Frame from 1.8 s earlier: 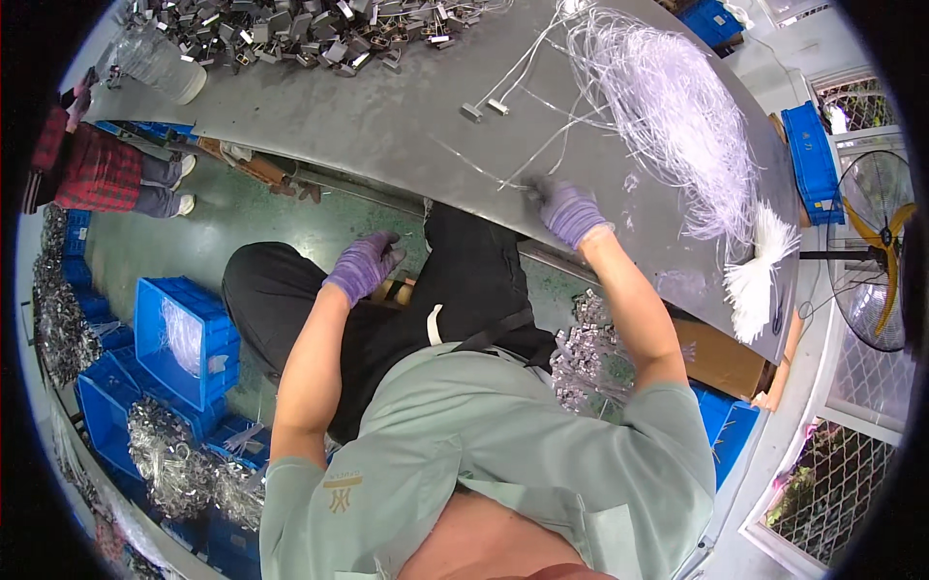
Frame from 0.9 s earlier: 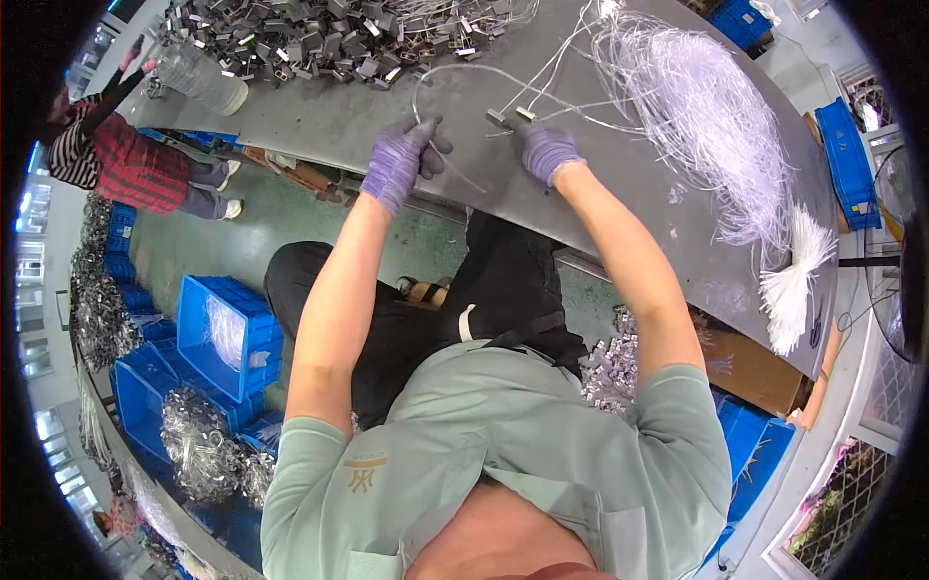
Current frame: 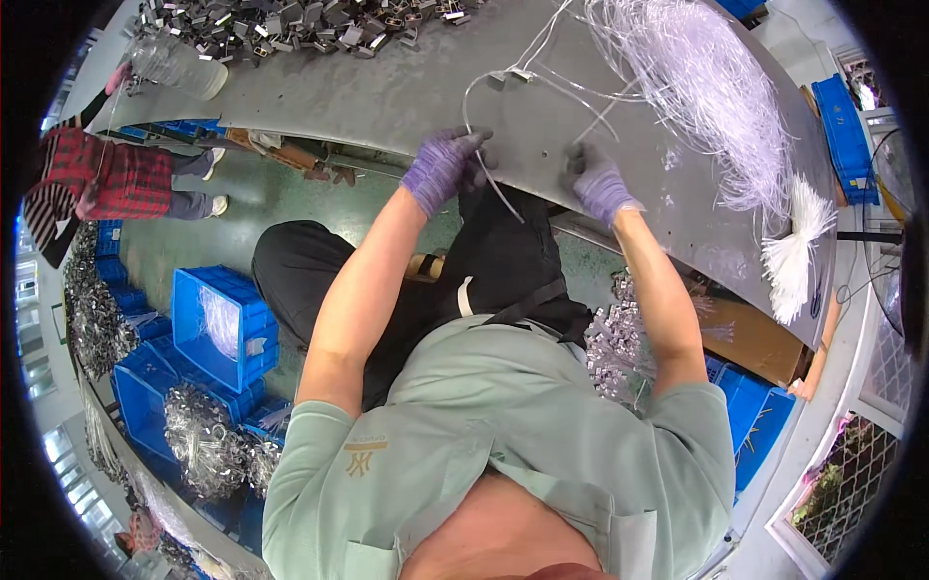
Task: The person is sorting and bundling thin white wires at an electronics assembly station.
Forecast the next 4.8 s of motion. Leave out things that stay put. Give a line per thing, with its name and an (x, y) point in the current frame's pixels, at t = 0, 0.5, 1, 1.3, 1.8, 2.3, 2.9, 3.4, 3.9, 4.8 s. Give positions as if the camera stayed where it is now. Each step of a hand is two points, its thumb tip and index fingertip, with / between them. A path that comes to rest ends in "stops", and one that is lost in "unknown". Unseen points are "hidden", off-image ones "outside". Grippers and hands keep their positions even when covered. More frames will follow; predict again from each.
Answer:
white wire with metal housing: hidden hidden hidden hidden hidden (363, 121) (347, 218) (345, 198) (378, 159) (406, 131)
clear plastic tube: (613, 104) (525, 123) (538, 49) (582, 38) (617, 58) (501, 61) (485, 31) (528, 11) (562, 11) outside
clear plastic tube: (496, 74) (508, 85) (524, 49) (577, 88) stops
left hand: (480, 136)/(490, 136) (480, 149)/(488, 146) (500, 142)/(487, 125) (421, 75)/(403, 48) (400, 68)/(393, 61) (355, 200)/(345, 175) (313, 377)/(303, 356) (293, 369)/(280, 346) (305, 336)/(294, 305) (356, 258)/(355, 215)
right hand: (563, 168)/(565, 157) (485, 197)/(480, 200) (498, 157)/(503, 150) (553, 149)/(560, 137) (548, 149)/(558, 147) (440, 167)/(436, 173) (433, 55)/(428, 51) (472, 26)/(467, 26) (505, 4)/(496, 5) (395, 140)/(398, 145)

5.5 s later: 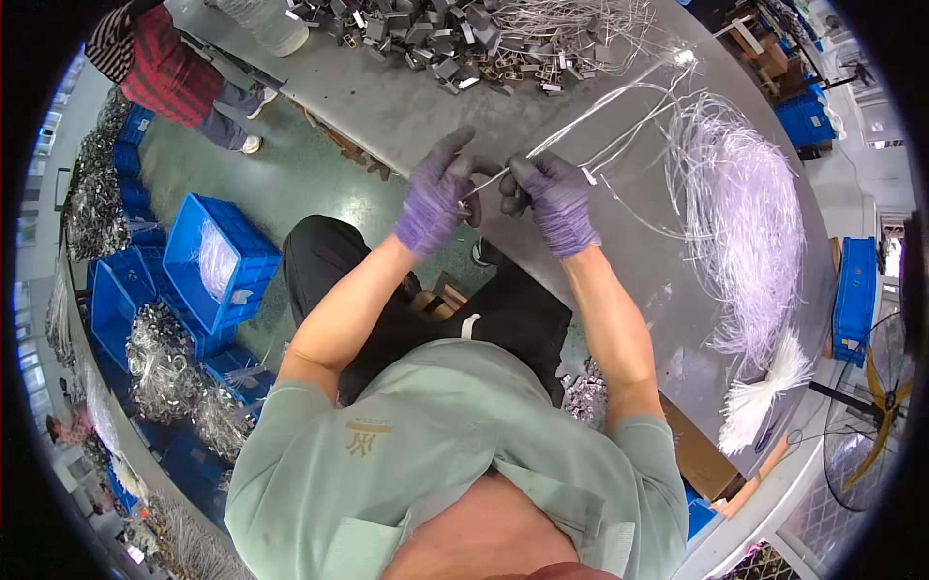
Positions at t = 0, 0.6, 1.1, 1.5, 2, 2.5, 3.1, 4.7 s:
white wire with metal housing: (559, 135) (618, 143) stops
white wire with metal housing: hidden hidden hidden (464, 56) (382, 144) (362, 218) (353, 200) (513, 177)
clear plastic tube: (617, 91) (635, 120) stops
clear plastic tube: hidden hidden hidden (698, 112) (573, 122) (537, 124) (562, 91) (683, 172)
left hand: (470, 155)/(473, 136) (480, 78)/(462, 49) (455, 73)/(458, 67) (440, 110)/(432, 96) (352, 240)/(355, 210) (289, 366)/(293, 348) (277, 349)/(278, 329) (414, 209)/(425, 192)
right hand: (517, 159)/(512, 169) (598, 151)/(603, 149) (693, 95)/(678, 89) (772, 99)/(766, 95) (477, 132)/(469, 129) (466, 112)/(472, 102) (528, 82)/(522, 74) (454, 198)/(454, 187)

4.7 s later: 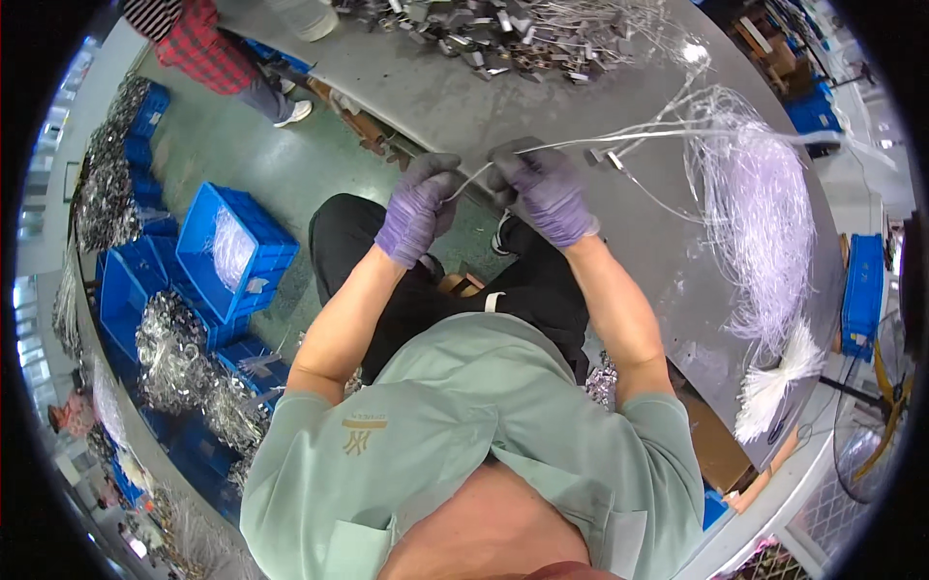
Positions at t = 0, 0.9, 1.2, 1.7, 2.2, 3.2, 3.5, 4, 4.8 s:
white wire with metal housing: (559, 144) (583, 140) (596, 132) (607, 77) (635, 102) stops
white wire with metal housing: hidden hidden hidden hidden hidden hidden hidden (454, 108) (399, 183)
clear plastic tube: (711, 132) (675, 147) (716, 139) (625, 63) (648, 88) stops
clear plastic tube: hidden hidden hidden hidden (690, 213) (658, 197) (664, 194) (573, 157) (595, 179)
left hand: (452, 183)/(461, 168) (475, 150)/(477, 129) (483, 152)/(489, 131) (506, 142)/(489, 113) (432, 180)/(436, 175) (471, 65)/(460, 58) (483, 55)/(463, 50) (411, 166)/(418, 176) (307, 333)/(309, 318)
right hand: (495, 169)/(494, 160) (530, 149)/(519, 152) (551, 133)/(547, 138) (581, 108)/(586, 117) (715, 217)/(709, 224) (588, 233)/(590, 229) (584, 231)/(584, 229) (490, 179)/(486, 183) (534, 80)/(533, 77)

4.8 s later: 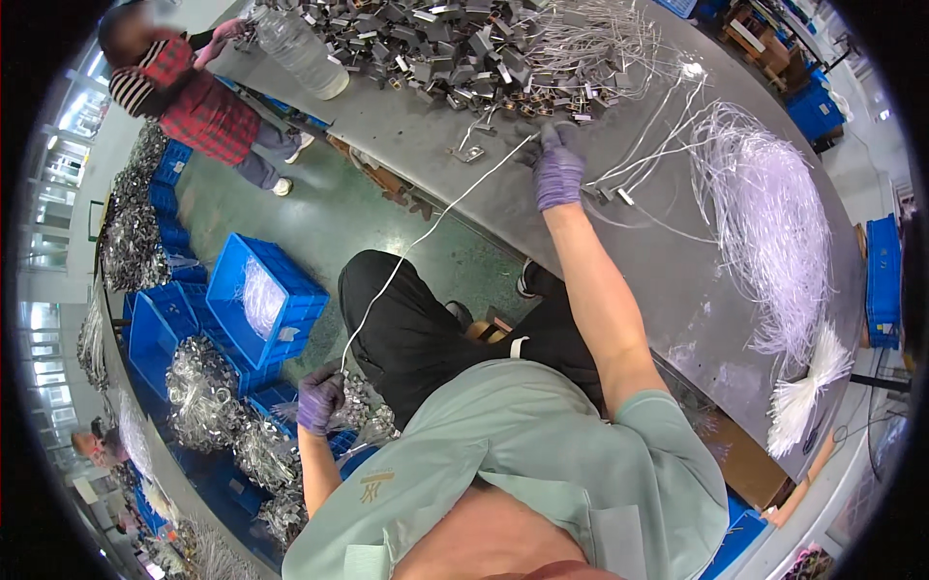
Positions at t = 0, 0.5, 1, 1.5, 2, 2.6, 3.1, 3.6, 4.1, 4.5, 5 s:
white wire with metal housing: (424, 236) (427, 242) (468, 232) (504, 199) (533, 181) (551, 171) (554, 170) (518, 157) (586, 123) (611, 117) (639, 123)
clear plastic tube: (610, 217) (628, 163) (649, 130) (592, 124) (604, 106) (630, 108) (629, 109) (530, 95) (613, 75) (638, 93) (652, 110)
left hand: (341, 378)/(343, 365) (344, 377)/(348, 362) (377, 370)/(384, 352) (413, 333)/(422, 311) (445, 302)/(457, 285) (443, 261)/(460, 255) (463, 259)/(486, 253) (489, 244)/(510, 255) (546, 210)/(550, 215) (553, 191)/(543, 186) (470, 140)/(452, 127)
right hand: (543, 126)/(542, 123) (567, 116)/(557, 117) (561, 125)/(549, 130) (504, 197)/(496, 202) (522, 184)/(518, 195) (487, 228)/(484, 232) (473, 252)/(477, 242) (497, 207)/(502, 212) (555, 161)/(553, 173) (582, 146)/(582, 144) (652, 219)/(656, 208)

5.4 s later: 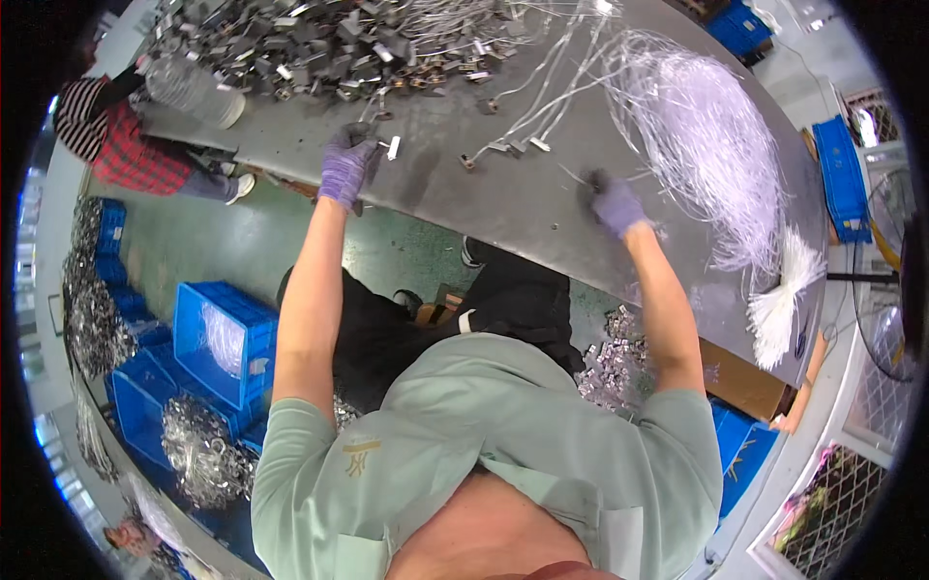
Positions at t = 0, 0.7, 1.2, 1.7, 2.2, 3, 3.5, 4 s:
white wire with metal housing: (370, 104) (297, 182) (304, 247) (338, 240) (379, 239) (389, 227) (388, 221) (407, 214)
clear plastic tube: (602, 188) (577, 152) (498, 60) (573, 115) (567, 134) (568, 96) (540, 98) (504, 149)
left hand: (370, 142)/(365, 129) (271, 230)/(274, 202) (245, 377)/(253, 369) (258, 383)/(262, 369) (270, 368)/(275, 365) (266, 353)/(273, 356) (294, 305)/(312, 309) (321, 282)/(336, 288)
right hand: (593, 187)/(594, 178) (539, 200)/(538, 192) (470, 176)/(468, 177) (473, 182)/(475, 167) (516, 127)/(507, 122) (511, 121)/(499, 122) (458, 159)/(454, 159) (389, 230)/(390, 234)

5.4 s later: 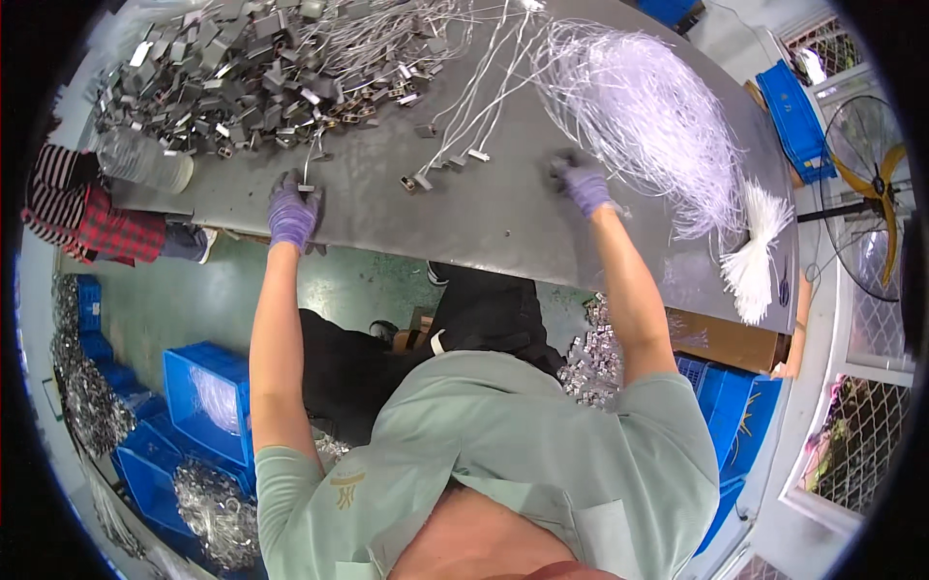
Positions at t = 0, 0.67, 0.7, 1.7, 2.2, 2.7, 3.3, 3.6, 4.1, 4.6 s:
white wire with metal housing: (312, 142) (300, 184) (300, 185) (275, 252) (352, 250) (440, 257) (479, 265) (489, 265) (467, 259) (454, 248)
clear plastic tube: hidden hidden hidden hidden (608, 192) (611, 194) (633, 207) (621, 236) (631, 194) (613, 78)
left hand: (315, 188)/(293, 171) (301, 245)/(293, 251) (299, 248)/(291, 256) (246, 406)/(252, 405) (282, 405)/(287, 404) (314, 387)/(315, 385) (333, 384)/(334, 378) (341, 371)/(343, 366) (333, 371)/(338, 371) (327, 380)/(329, 390)
right hand: (553, 160)/(556, 153) (631, 176)/(644, 177) (631, 176)/(643, 178) (627, 175)/(633, 174) (617, 187)/(618, 189) (617, 210)/(618, 210) (635, 255)/(633, 254) (629, 317)/(629, 306) (681, 210)/(668, 203) (601, 107)/(592, 102)

